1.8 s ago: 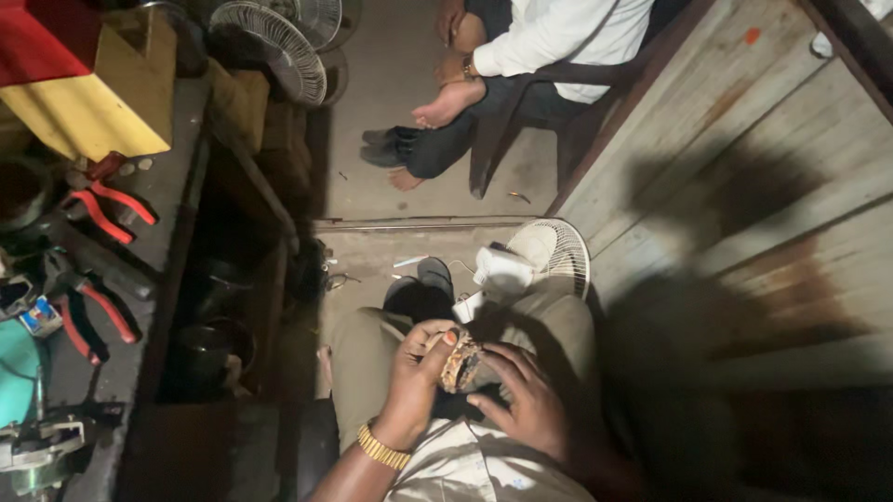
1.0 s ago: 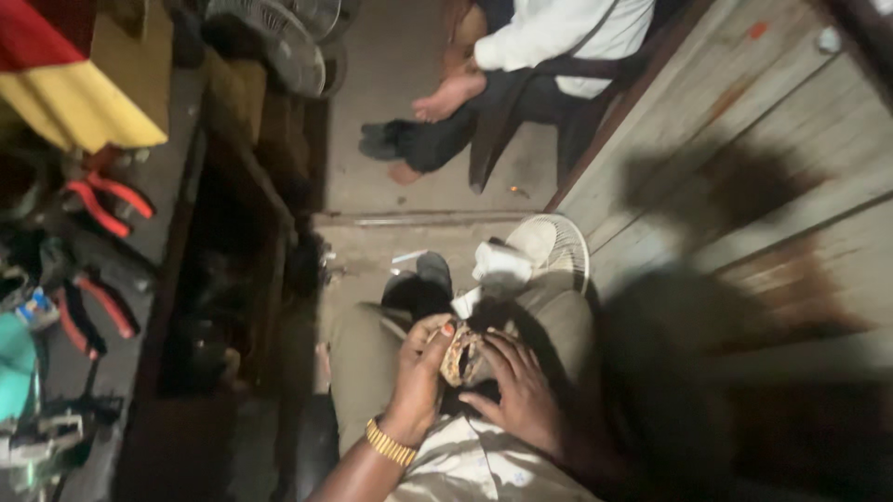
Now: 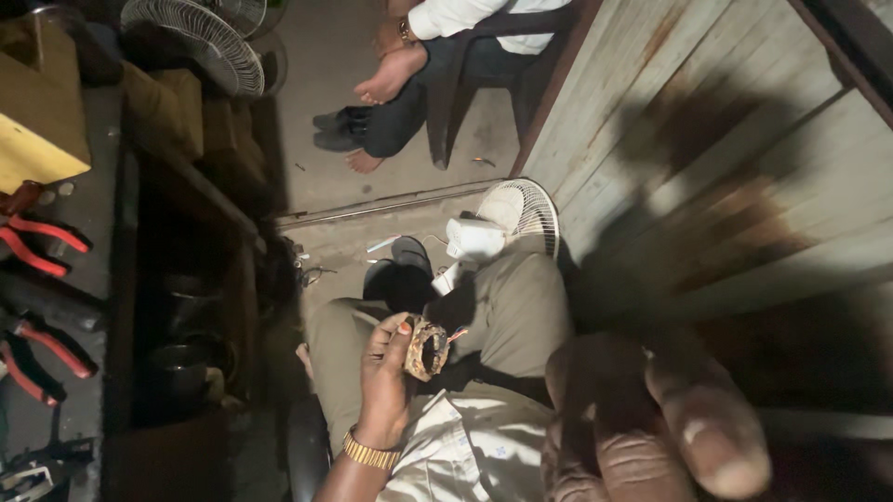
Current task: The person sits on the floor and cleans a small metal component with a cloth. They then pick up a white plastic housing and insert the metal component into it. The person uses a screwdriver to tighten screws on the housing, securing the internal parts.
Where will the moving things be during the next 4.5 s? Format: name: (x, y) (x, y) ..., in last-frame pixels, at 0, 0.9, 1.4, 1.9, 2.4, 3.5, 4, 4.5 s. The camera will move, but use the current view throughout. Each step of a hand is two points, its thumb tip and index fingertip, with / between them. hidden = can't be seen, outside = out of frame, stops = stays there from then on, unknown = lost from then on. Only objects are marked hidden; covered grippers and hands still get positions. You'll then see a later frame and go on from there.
small metal motor stator with copper windings: (426, 349) (448, 348) (455, 349) (458, 351) (453, 343) (443, 344) (439, 352) (441, 357)
left hand: (404, 327)/(410, 318) (426, 327)/(429, 315) (436, 331)/(434, 319) (441, 334)/(439, 323) (438, 328)/(438, 317) (425, 327)/(423, 316) (422, 330)/(423, 320) (426, 338)/(426, 327)
right hand: (655, 391)/(597, 278) (445, 390)/(459, 318) (449, 385)/(459, 322) (452, 385)/(465, 312) (450, 383)/(458, 314) (459, 371)/(464, 315) (474, 375)/(471, 311) (519, 254)/(547, 242)

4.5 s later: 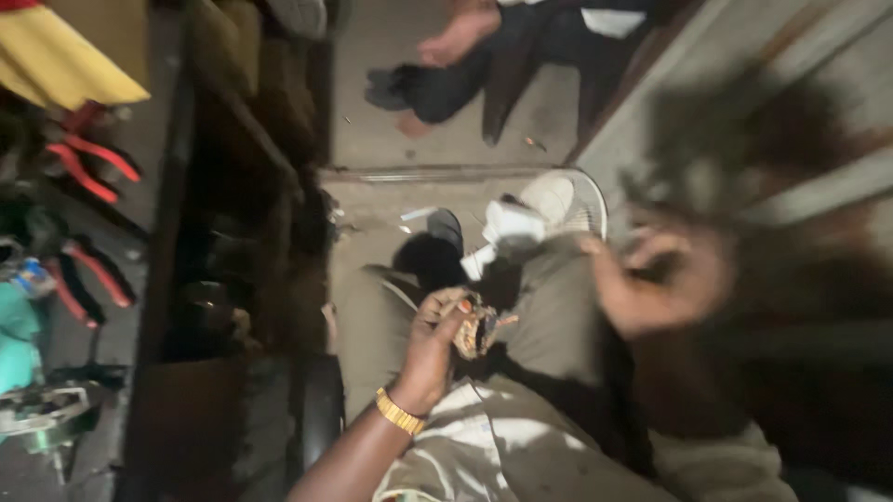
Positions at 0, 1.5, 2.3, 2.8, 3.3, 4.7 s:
small metal motor stator with copper windings: (474, 329) (488, 320) (500, 278) (490, 266) (484, 257) (429, 318)
left hand: (463, 307)/(464, 295) (476, 292)/(476, 285) (455, 253)/(490, 245) (450, 239)/(484, 231) (443, 233)/(477, 224) (409, 301)/(421, 289)
right hand: (589, 240)/(629, 233) (523, 330)/(534, 274) (567, 339)/(529, 286) (655, 260)/(632, 151) (496, 289)/(480, 248) (602, 295)/(640, 203)

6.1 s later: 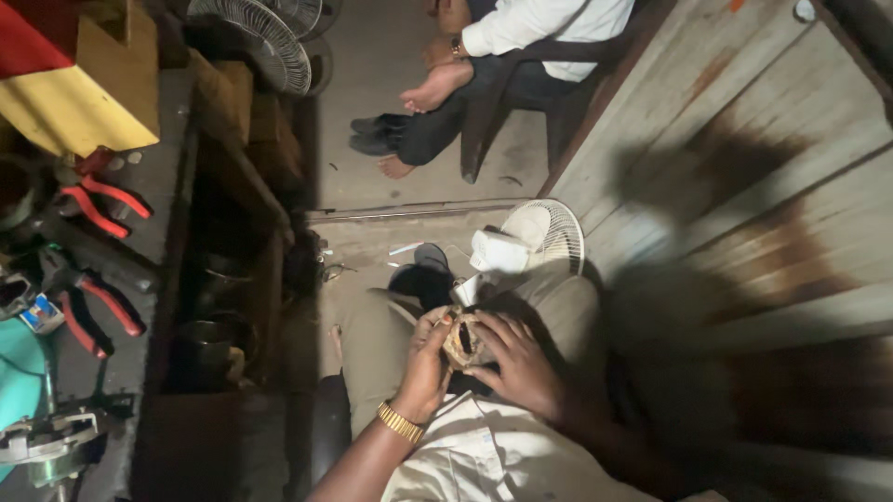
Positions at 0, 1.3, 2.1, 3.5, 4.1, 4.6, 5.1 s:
small metal motor stator with copper windings: (463, 340) (470, 357) (465, 335) (457, 310) (425, 311) (443, 335) (447, 320)
left hand: (445, 321)/(450, 310) (455, 334)/(461, 326) (446, 331)/(459, 319) (447, 292)/(448, 290) (413, 296)/(419, 293) (436, 321)/(436, 315) (434, 307)/(442, 301)
right hand: (468, 375)/(473, 321) (493, 343)/(486, 361) (500, 331)/(493, 340) (475, 325)/(476, 343) (530, 320)/(529, 338) (506, 366)/(504, 382) (525, 361)/(518, 369)

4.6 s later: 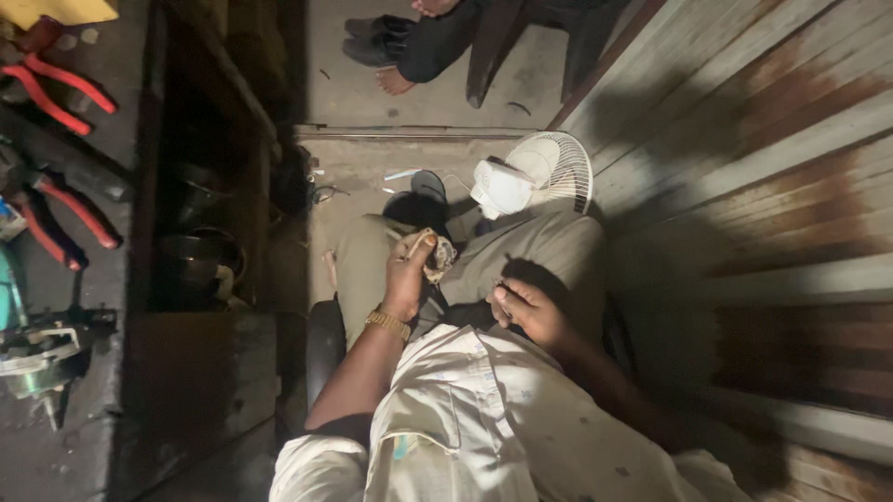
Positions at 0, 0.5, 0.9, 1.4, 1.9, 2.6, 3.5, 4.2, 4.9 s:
small metal motor stator with copper windings: (435, 255) (443, 240) (457, 232) (448, 227) (443, 231) (457, 219) (450, 256) (448, 245) (435, 238)
short piece of copper wire: hidden hidden (529, 248) (514, 214) (498, 204) (517, 195) (512, 255) (529, 270) (487, 246)
left hand: (430, 240)/(430, 234) (431, 224)/(439, 220) (444, 215)/(453, 209) (434, 211)/(444, 204) (429, 217)/(438, 209) (436, 206)/(446, 192) (428, 242)/(445, 230) (421, 240)/(435, 223) (412, 232)/(426, 217)
right hand: (500, 292)/(495, 307) (519, 289)/(511, 296) (524, 255)/(516, 252) (520, 223)/(502, 204) (498, 224)/(495, 196) (521, 214)/(522, 188) (515, 269)/(501, 243) (515, 276)/(515, 267) (492, 263)/(503, 261)

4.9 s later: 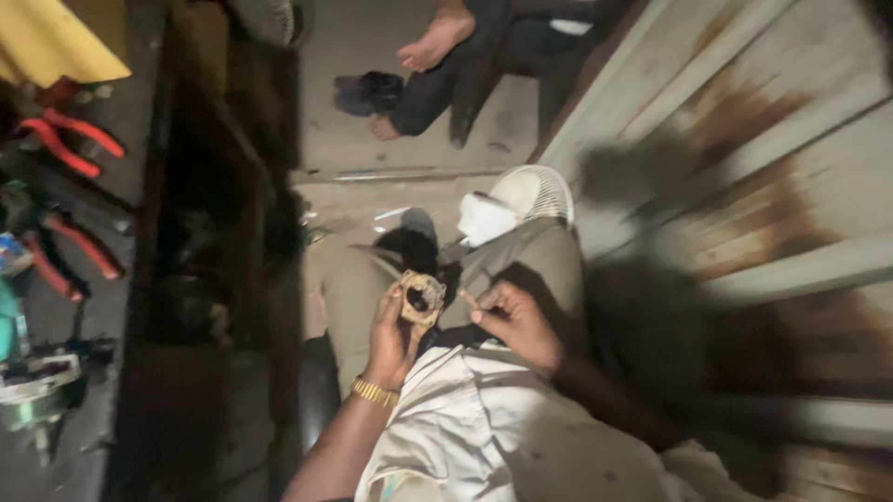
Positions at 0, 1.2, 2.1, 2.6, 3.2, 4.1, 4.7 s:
small metal motor stator with copper windings: (420, 297) (445, 329) (453, 328) (455, 326) (452, 326) (446, 319) (451, 318)
left hand: (397, 293)/(411, 278) (439, 330)/(436, 307) (436, 317)/(444, 304) (441, 319)/(445, 303) (443, 320)/(446, 304) (420, 311)/(437, 297) (426, 311)/(441, 297)
right hand: (476, 318)/(486, 315) (459, 330)/(472, 327) (475, 328)/(475, 324) (475, 327)/(476, 319) (473, 324)/(472, 315) (482, 334)/(478, 323) (482, 335)/(480, 327)

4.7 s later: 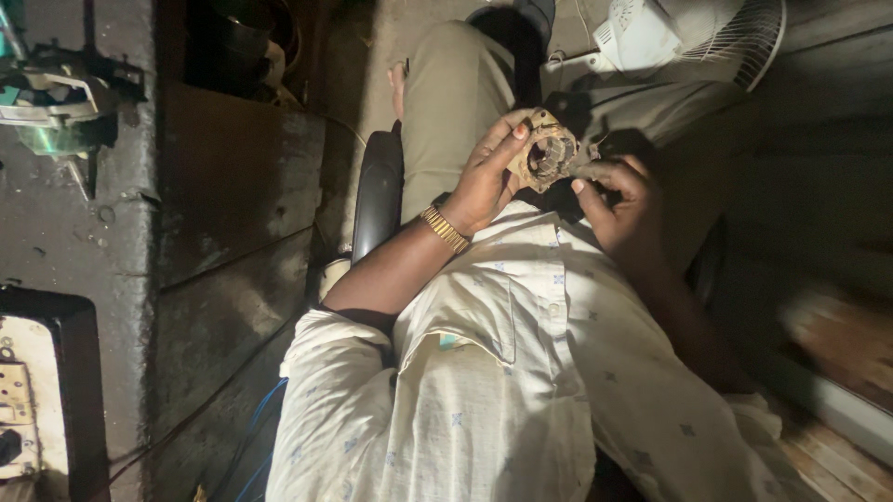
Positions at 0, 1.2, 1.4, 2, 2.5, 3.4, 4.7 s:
small metal motor stator with copper windings: (546, 151) (549, 150) (552, 146) (558, 147) (561, 149) (560, 146) (541, 131)
left hand: (519, 130)/(542, 115) (532, 140)/(548, 117) (532, 139)/(548, 117) (545, 146)/(559, 117) (551, 156)/(561, 121) (559, 167)/(563, 122) (545, 146)/(543, 104)
right hand: (576, 188)/(579, 177) (572, 188)/(582, 163) (568, 188)/(577, 168) (565, 182)/(568, 168) (564, 181)/(567, 172) (567, 180)/(570, 169) (580, 180)/(598, 136)

